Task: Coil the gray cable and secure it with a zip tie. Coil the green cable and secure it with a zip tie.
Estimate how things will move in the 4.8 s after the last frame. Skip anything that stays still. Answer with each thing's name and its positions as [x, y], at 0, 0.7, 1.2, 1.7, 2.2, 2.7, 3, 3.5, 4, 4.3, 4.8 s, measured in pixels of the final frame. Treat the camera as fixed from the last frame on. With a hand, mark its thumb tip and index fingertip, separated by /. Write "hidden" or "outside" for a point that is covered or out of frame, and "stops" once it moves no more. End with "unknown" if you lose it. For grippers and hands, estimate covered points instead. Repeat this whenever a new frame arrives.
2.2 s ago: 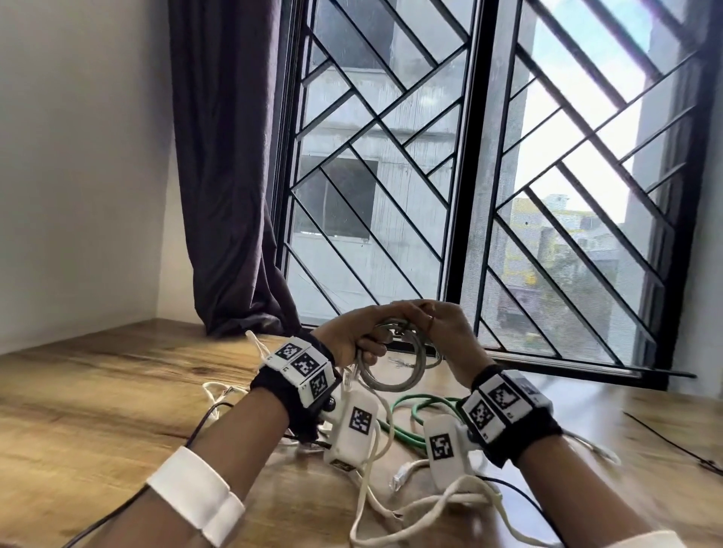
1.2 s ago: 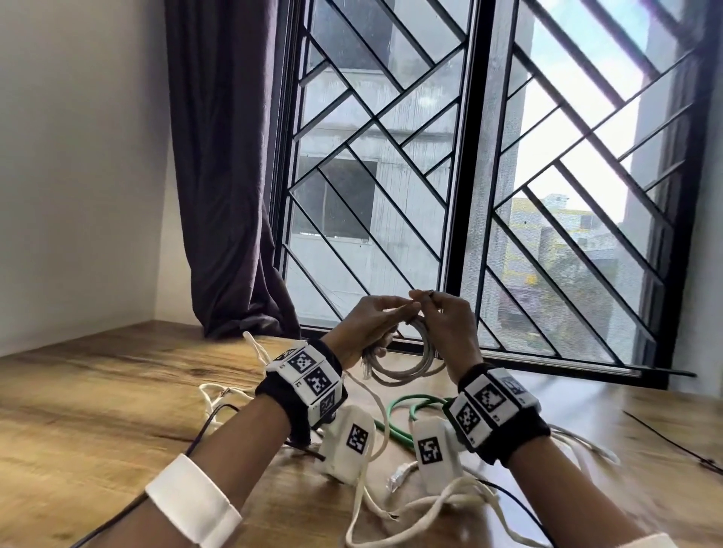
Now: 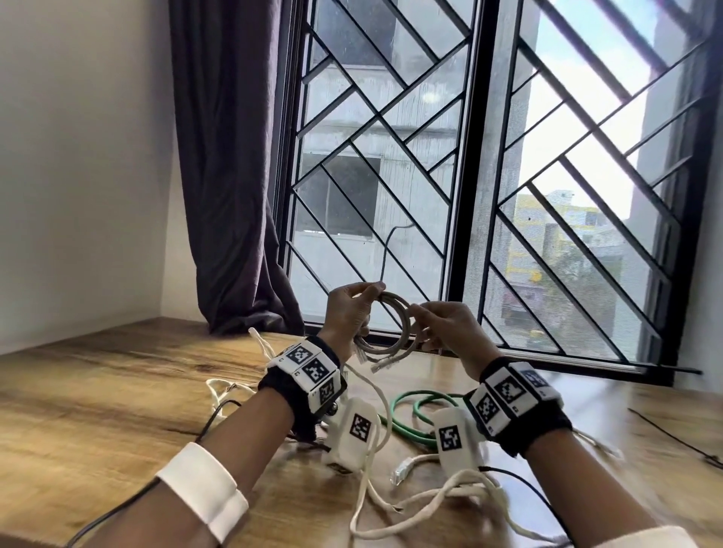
coiled gray cable: [385, 327] [378, 315] [387, 304] [380, 310] [382, 325] [404, 354] [408, 345] [422, 329] [480, 371] [463, 369] [463, 369]
black zip tie: [386, 244] [368, 231] [374, 222] [363, 227] [387, 230] [424, 276] [421, 263] [404, 275] [478, 342] [477, 340] [476, 336]
green cable: [418, 415] [418, 415] [418, 415] [418, 415] [418, 415] [418, 415] [418, 415] [418, 415] [418, 415] [418, 415] [416, 359]
left hand: [382, 284]/[381, 292] [369, 272]/[369, 280] [373, 265]/[372, 268] [368, 271]/[368, 274] [387, 282]/[387, 288] [424, 309]/[421, 321] [412, 301]/[408, 312] [389, 289]/[396, 306] [443, 336]/[447, 340] [397, 287]/[409, 279] [393, 304]/[403, 298]
right hand: [412, 307]/[405, 317] [400, 327]/[398, 331] [408, 299]/[411, 305] [410, 292]/[397, 304] [388, 311]/[400, 307] [426, 286]/[425, 290] [424, 297]/[414, 309] [438, 331]/[432, 329] [496, 382]/[497, 383] [459, 368]/[479, 380] [449, 335]/[452, 338]

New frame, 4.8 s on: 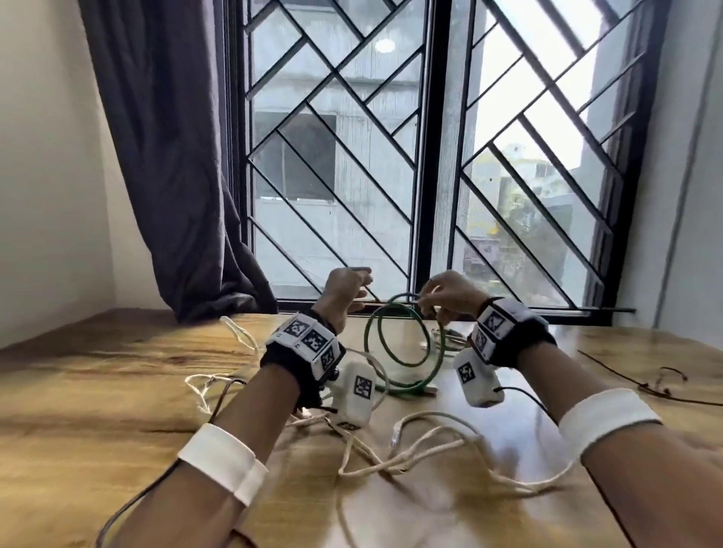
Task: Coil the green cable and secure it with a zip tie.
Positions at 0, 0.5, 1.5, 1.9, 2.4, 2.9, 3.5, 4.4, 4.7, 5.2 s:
green cable: [403, 342] [397, 262] [405, 300] [391, 328] [398, 356] [392, 326] [392, 313] [407, 353] [387, 345] [357, 340]
left hand: [369, 279]/[378, 273] [382, 286]/[394, 288] [374, 252]/[378, 277] [363, 242]/[359, 268] [336, 233]/[348, 232] [347, 240]/[359, 248] [322, 213]/[322, 249] [371, 263]/[383, 260] [370, 275]/[365, 280] [327, 254]/[315, 264]
right hand: [424, 304]/[426, 306] [436, 236]/[437, 233] [400, 263]/[398, 270] [381, 281]/[371, 261] [358, 336]/[349, 325] [367, 305]/[376, 276] [369, 310]/[369, 308] [350, 319]/[351, 333] [357, 327]/[352, 321] [353, 341]/[341, 333]

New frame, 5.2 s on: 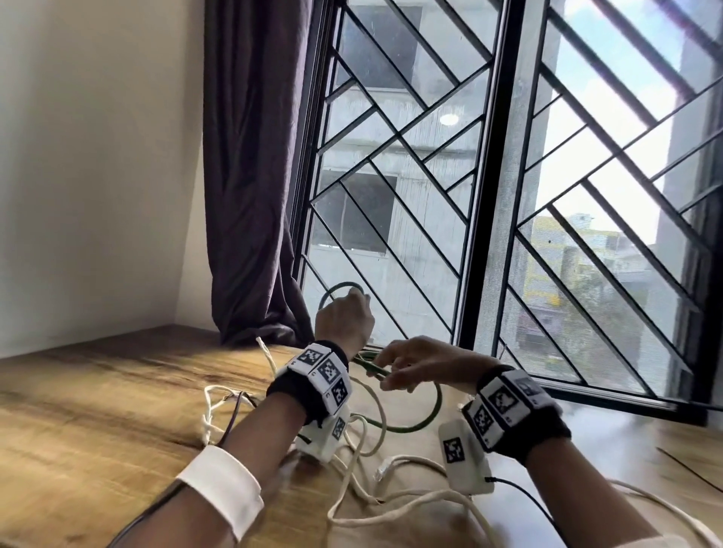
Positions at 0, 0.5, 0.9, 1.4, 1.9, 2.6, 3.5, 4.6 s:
green cable: [382, 371] [406, 345] [408, 344] [419, 338] [410, 354] [403, 357] [397, 317] [413, 304]
left hand: [368, 293]/[356, 301] [406, 291]/[407, 344] [412, 314]/[417, 324] [396, 285]/[404, 301] [378, 308]/[381, 311] [411, 316]/[406, 324] [388, 273]/[366, 308] [418, 321]/[408, 358]
right hand: [383, 385]/[372, 374] [416, 308]/[426, 312] [436, 317]/[434, 308] [455, 300]/[455, 299] [466, 332]/[468, 328] [406, 341]/[413, 325] [443, 294]/[453, 306] [450, 294]/[448, 297]

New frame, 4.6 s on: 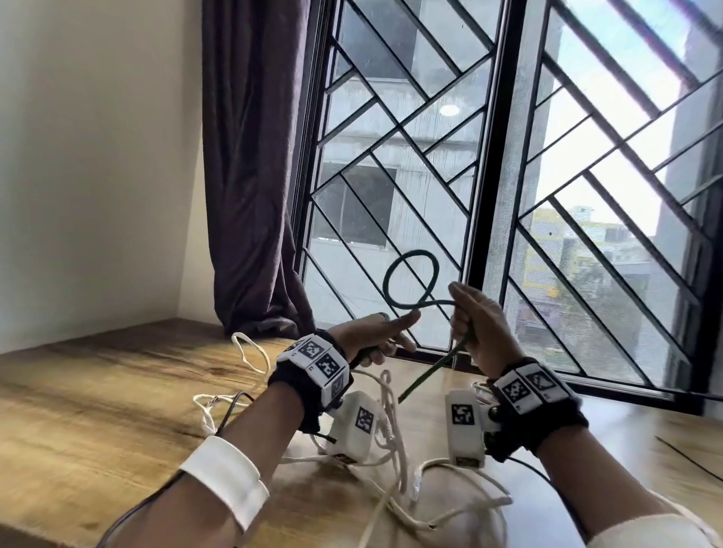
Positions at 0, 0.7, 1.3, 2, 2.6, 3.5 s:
green cable: [416, 296] [367, 293] [445, 308] [421, 335] [481, 298] [415, 264]
tangled white cable: [378, 466] [378, 466] [378, 466] [378, 466] [378, 466] [394, 488]
left hand: [420, 313]/[411, 350] [373, 279]/[386, 298] [407, 300]/[409, 308] [382, 336]/[383, 345] [462, 310]/[452, 324] [401, 291]/[419, 289]
right hand: [453, 286]/[450, 289] [406, 339]/[400, 333] [511, 257]/[517, 255] [477, 333]/[474, 321] [542, 270]/[535, 253] [445, 542]/[410, 419]

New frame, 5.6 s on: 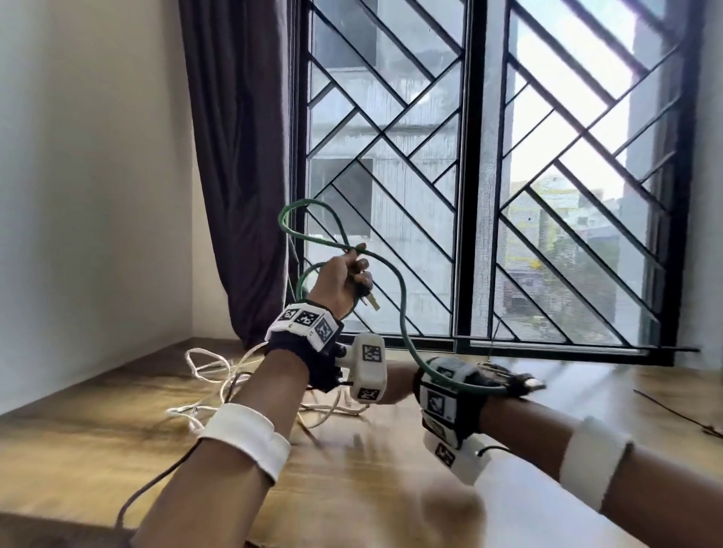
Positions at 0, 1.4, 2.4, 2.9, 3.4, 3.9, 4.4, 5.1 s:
green cable: [345, 246] [410, 288] [433, 282] [441, 300] [480, 273] [446, 267] [441, 313] [429, 292]
left hand: [356, 256]/[364, 251] [465, 286]/[440, 307] [374, 215]/[386, 231] [408, 232]/[420, 246] [418, 248]/[412, 281] [422, 233]/[415, 255] [440, 245]/[439, 247] [420, 257]/[413, 258]
right hand: [366, 397]/[360, 392] [430, 280]/[417, 270] [421, 309]/[423, 313] [426, 317]/[424, 315] [490, 289]/[491, 285] [459, 289]/[454, 296] [425, 331]/[429, 322] [447, 334]/[466, 330]

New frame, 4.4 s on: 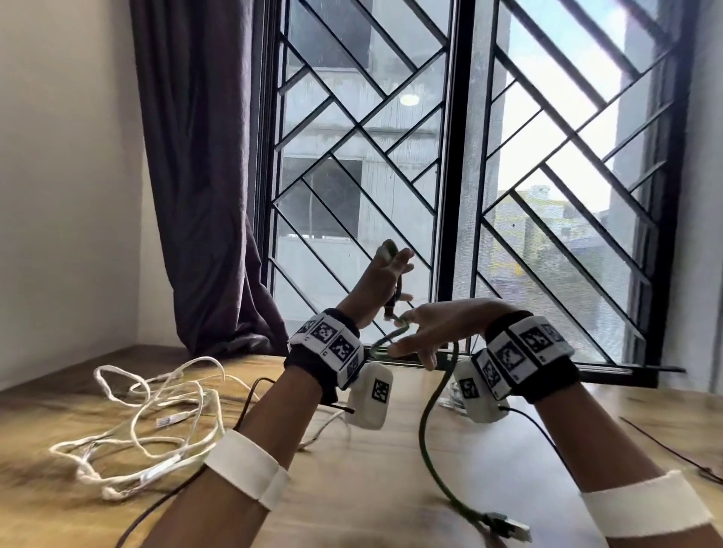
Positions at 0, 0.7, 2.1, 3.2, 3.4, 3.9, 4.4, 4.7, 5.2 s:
green cable: [407, 330] [394, 304] [375, 307] [373, 263] [371, 252] [386, 223] [293, 194] [286, 248] [382, 280]
left hand: [408, 249]/[408, 251] [386, 262]/[379, 263] [405, 329]/[378, 339] [347, 216]/[349, 249] [345, 207]/[352, 241] [373, 191]/[383, 217] [264, 149]/[281, 166] [268, 189]/[282, 195] [381, 247]/[388, 282]
right hand: [383, 352]/[394, 338] [413, 355]/[435, 351] [408, 266]/[395, 273] [410, 280]/[402, 284] [384, 310]/[387, 308] [319, 332]/[313, 325] [352, 308]/[356, 311] [366, 318]/[363, 322] [397, 254]/[408, 255]

